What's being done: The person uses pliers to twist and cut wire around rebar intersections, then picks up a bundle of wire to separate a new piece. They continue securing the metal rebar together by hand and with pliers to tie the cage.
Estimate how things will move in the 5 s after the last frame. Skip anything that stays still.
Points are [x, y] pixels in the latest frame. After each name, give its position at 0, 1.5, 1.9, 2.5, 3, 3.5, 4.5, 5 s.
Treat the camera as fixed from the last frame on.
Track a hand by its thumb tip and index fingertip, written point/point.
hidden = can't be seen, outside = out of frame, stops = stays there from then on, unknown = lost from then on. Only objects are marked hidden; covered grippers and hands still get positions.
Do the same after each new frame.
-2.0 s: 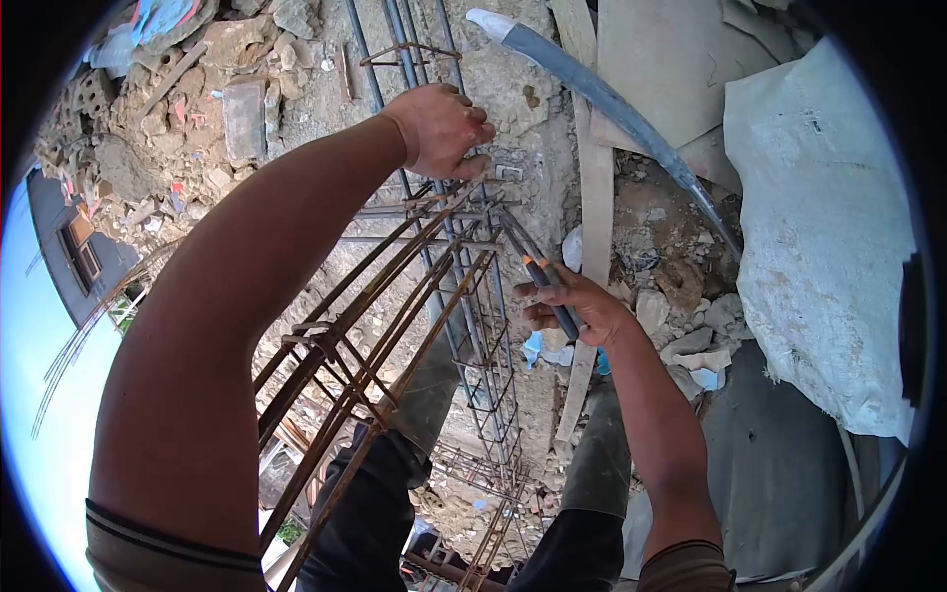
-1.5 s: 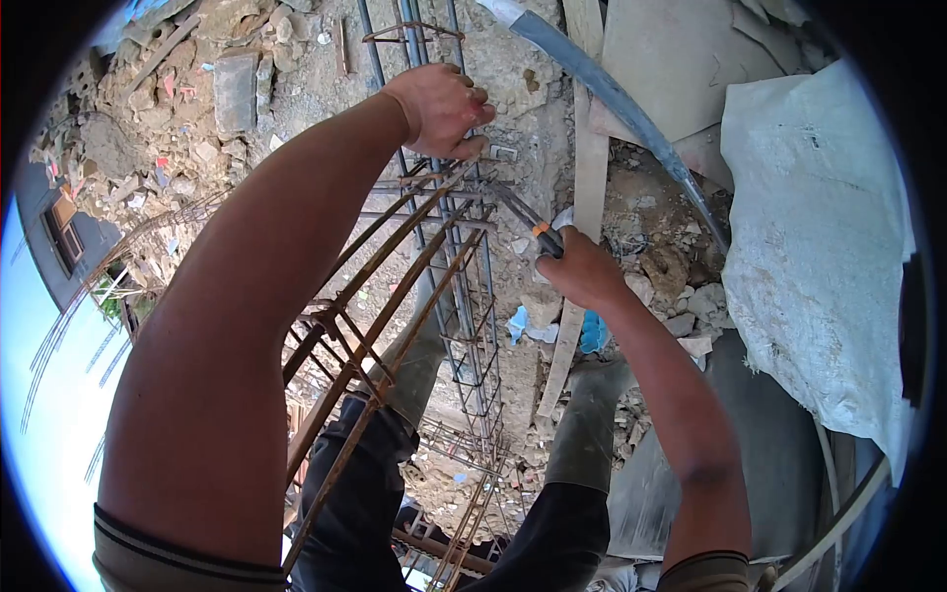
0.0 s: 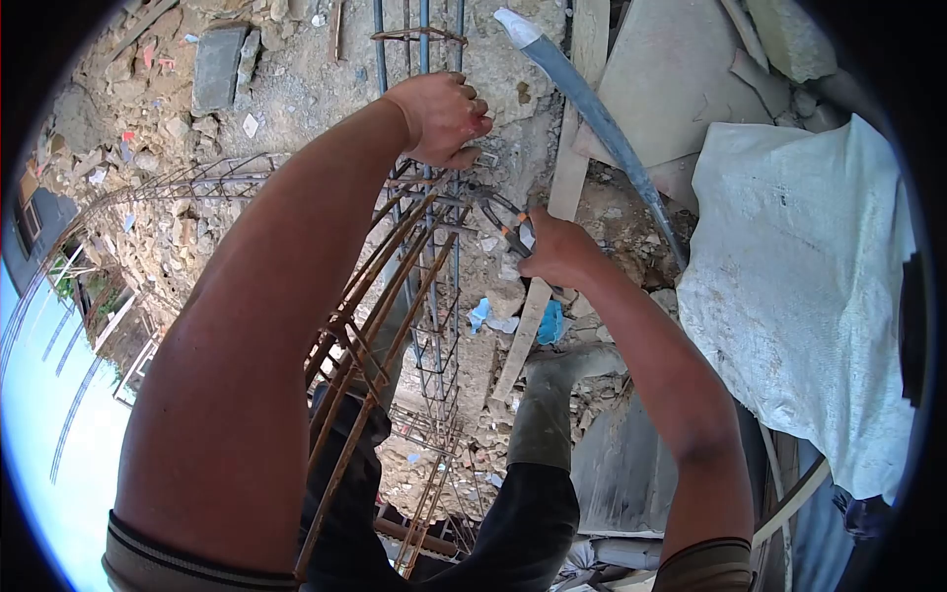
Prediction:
pliers with orange and black handles: [513, 226] [509, 226] [519, 206] [500, 230] [513, 232] [526, 315] outside outside
left hand: [469, 148]/[462, 122] [466, 145]/[461, 120] [467, 147]/[462, 121] [469, 151]/[462, 125] [470, 152]/[466, 125] [468, 147]/[466, 120] outside unknown
right hand: [541, 262]/[539, 222] [522, 261]/[516, 241] [560, 233]/[537, 197] [521, 264]/[505, 241] [533, 264]/[531, 233] [521, 346]/[528, 310] [559, 583]/[566, 566] outside

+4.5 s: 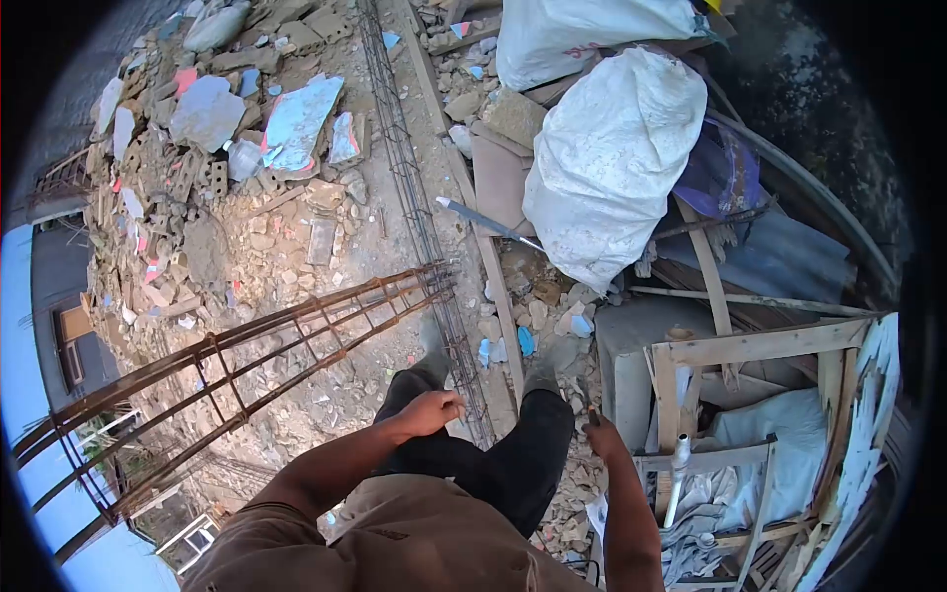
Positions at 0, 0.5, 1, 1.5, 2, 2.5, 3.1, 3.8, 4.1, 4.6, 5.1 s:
pliers with orange and black handles: [593, 419] [637, 390] [575, 416] [442, 456] [367, 365] [326, 282] [363, 259] stops
bundle of tie wire: hidden hidden [181, 203] [181, 203] [181, 203] [181, 203] [181, 203] [181, 204] [171, 205] [109, 235] [175, 272]
left hand: [458, 408]/[458, 400] [252, 419]/[244, 397] [295, 442]/[297, 427] [270, 481]/[272, 479] [265, 441]/[272, 439] [184, 356]/[190, 351] [204, 235]/[204, 231] [167, 195]/[167, 204] [162, 192]/[166, 193] [95, 227]/[100, 223] [155, 275]/[166, 272]
right hand: [584, 427]/[587, 424] [627, 419]/[634, 413] [560, 446]/[574, 444] [420, 483]/[441, 486] [336, 388]/[358, 392] [289, 303]/[313, 295] [348, 252]/[362, 248] [428, 179]/[439, 185] [300, 219]/[308, 220] [123, 233]/[125, 227] [165, 294]/[170, 296]

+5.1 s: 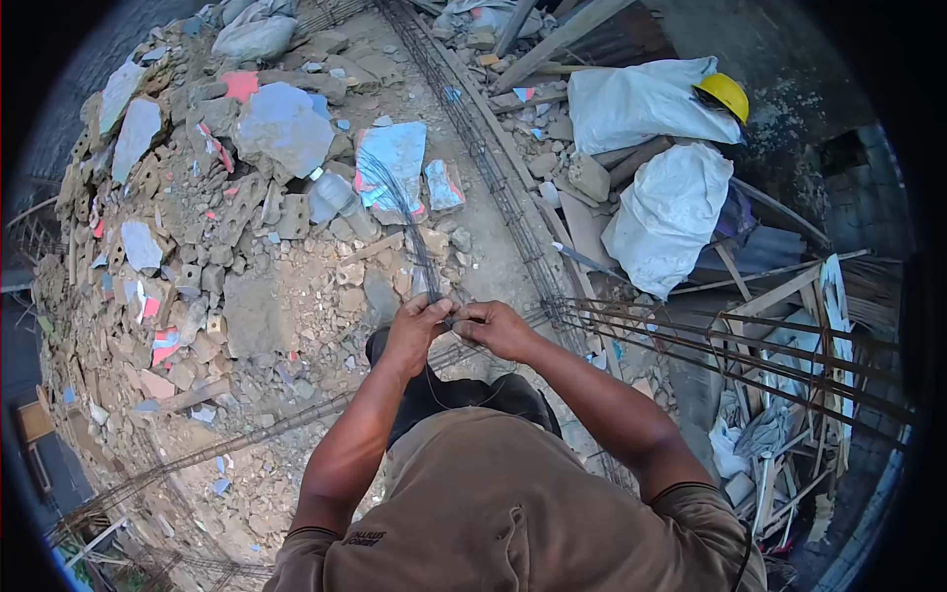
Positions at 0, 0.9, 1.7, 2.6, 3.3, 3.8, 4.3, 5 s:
bundle of tie wire: [435, 300] [474, 306] [469, 302] [191, 285] hidden hidden hidden hidden
single strand of tie wire: hidden hidden [517, 321] hidden [455, 309] [570, 364] [572, 363] [586, 350]
left hand: [441, 298]/[444, 296] [492, 312]/[491, 313] [484, 299]/[486, 309] [161, 274]/[173, 275] [447, 214]/[457, 213] [569, 367]/[563, 373] [579, 366]/[566, 381] [585, 352]/[581, 352]
right hand: [458, 327]/[457, 331] [516, 331]/[511, 332] [520, 320]/[517, 320] [645, 370]/[644, 366] [469, 366]/[469, 358] [587, 356]/[578, 349] [576, 366]/[569, 358] [606, 342]/[594, 340]

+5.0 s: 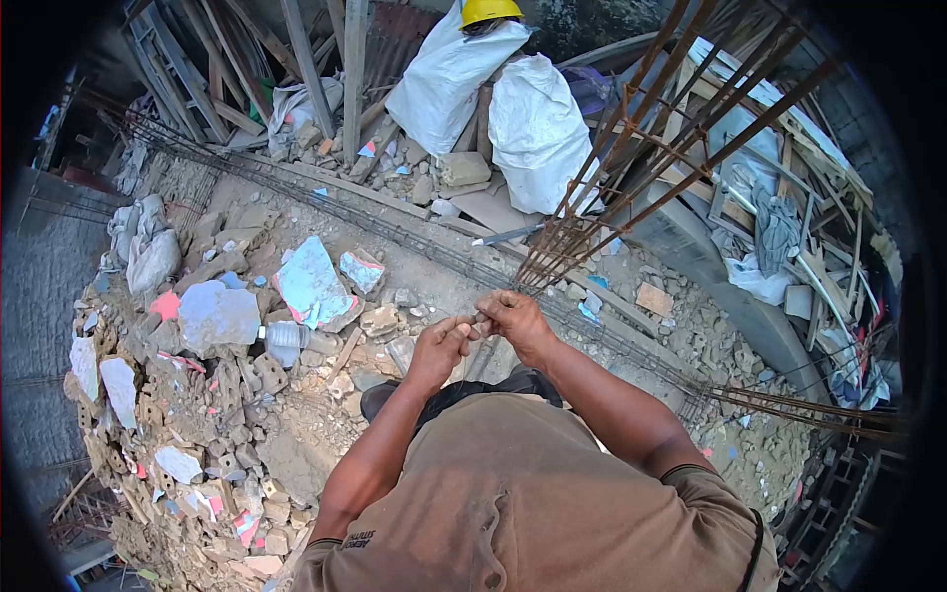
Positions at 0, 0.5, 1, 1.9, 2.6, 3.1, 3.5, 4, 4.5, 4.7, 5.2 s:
single strand of tie wire: [473, 323] [451, 304] [447, 314] [436, 314] [476, 321] [482, 320] [433, 333] [539, 285] [603, 291] [567, 326] [483, 364]
left hand: [469, 325]/[477, 325] [425, 306]/[438, 303] [446, 312]/[455, 310] [417, 313]/[422, 314] [478, 346]/[478, 338] [464, 334]/[453, 334] [418, 299]/[414, 311] [497, 309]/[478, 316] [547, 311]/[527, 307] [509, 244]/[498, 252] [376, 292]/[368, 295]
right hand: [482, 304]/[477, 309] [467, 288]/[463, 298] [455, 313]/[453, 314] [457, 308]/[462, 316] [488, 282]/[485, 284] [530, 285]/[540, 260] [471, 352]/[468, 345] [561, 294]/[557, 288] [665, 283]/[665, 283] [622, 378]/[624, 378] [619, 414]/[616, 413]

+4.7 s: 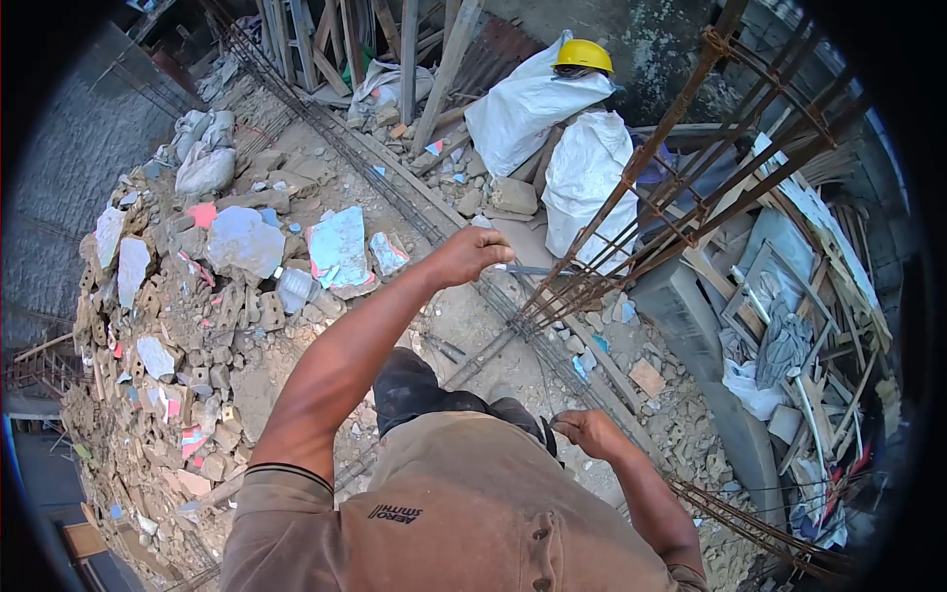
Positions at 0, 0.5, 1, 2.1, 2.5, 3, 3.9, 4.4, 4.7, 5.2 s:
single strand of tie wire: [537, 352] [451, 357] [454, 380] [669, 402] [655, 393] [711, 370] [611, 334] [690, 231] [631, 311] [713, 244]
left hand: [509, 262]/[500, 267] [386, 266]/[379, 266] [390, 276]/[381, 276] [519, 326]/[504, 321] [534, 355]/[526, 349] [606, 401]/[602, 396] [422, 354]/[417, 370] [648, 340]/[636, 354] [511, 438]/[500, 450] [677, 307]/[673, 287]
right hand: [573, 419]/[576, 421] [554, 445]/[553, 445] [559, 484]/[560, 485] [778, 449]/[768, 454] [741, 426]/[741, 426] [790, 331]/[791, 332] [718, 330]/[718, 330] [717, 176]/[714, 175] [697, 237]/[695, 238] [751, 210]/[749, 210]

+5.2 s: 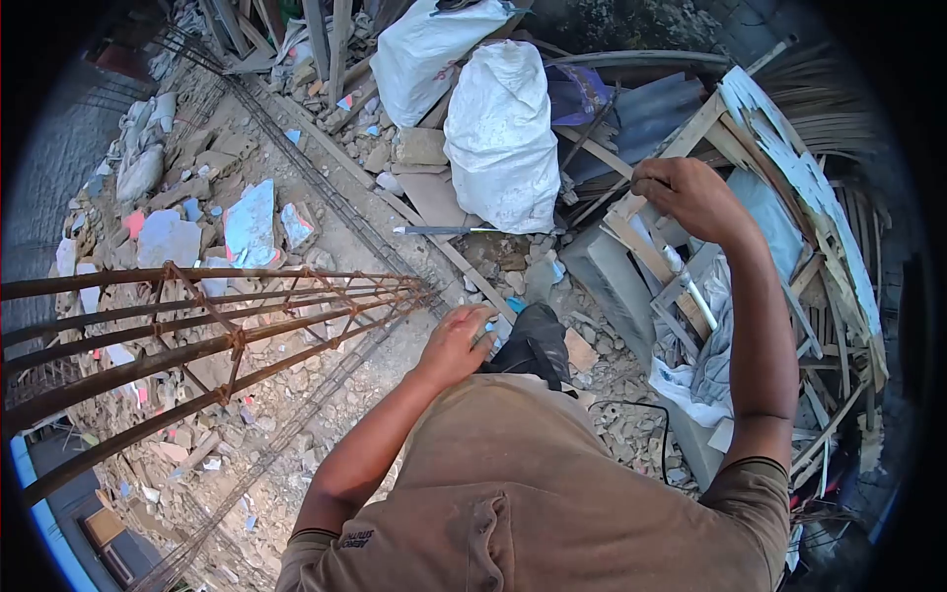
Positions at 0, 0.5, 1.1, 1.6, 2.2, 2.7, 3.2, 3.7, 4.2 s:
single strand of tie wire: [555, 252] [579, 131] [445, 250] [411, 277] [420, 278] [414, 275] [417, 280] [420, 280] [414, 274]
left hand: [489, 339]/[490, 308] [567, 121]/[550, 118] [438, 244]/[439, 246] [391, 278]/[391, 281] [407, 277]/[407, 280] [389, 274]/[390, 274] [403, 279]/[404, 279] [409, 279]/[405, 282] [411, 276]/[408, 281]
right hand: [639, 193]/[642, 191] [593, 145]/[582, 148] [455, 256]/[453, 259] [437, 270]/[438, 270] [430, 278]/[428, 278] [437, 272]/[435, 268] [430, 278]/[428, 277] [434, 280]/[434, 281] [422, 276]/[424, 279]

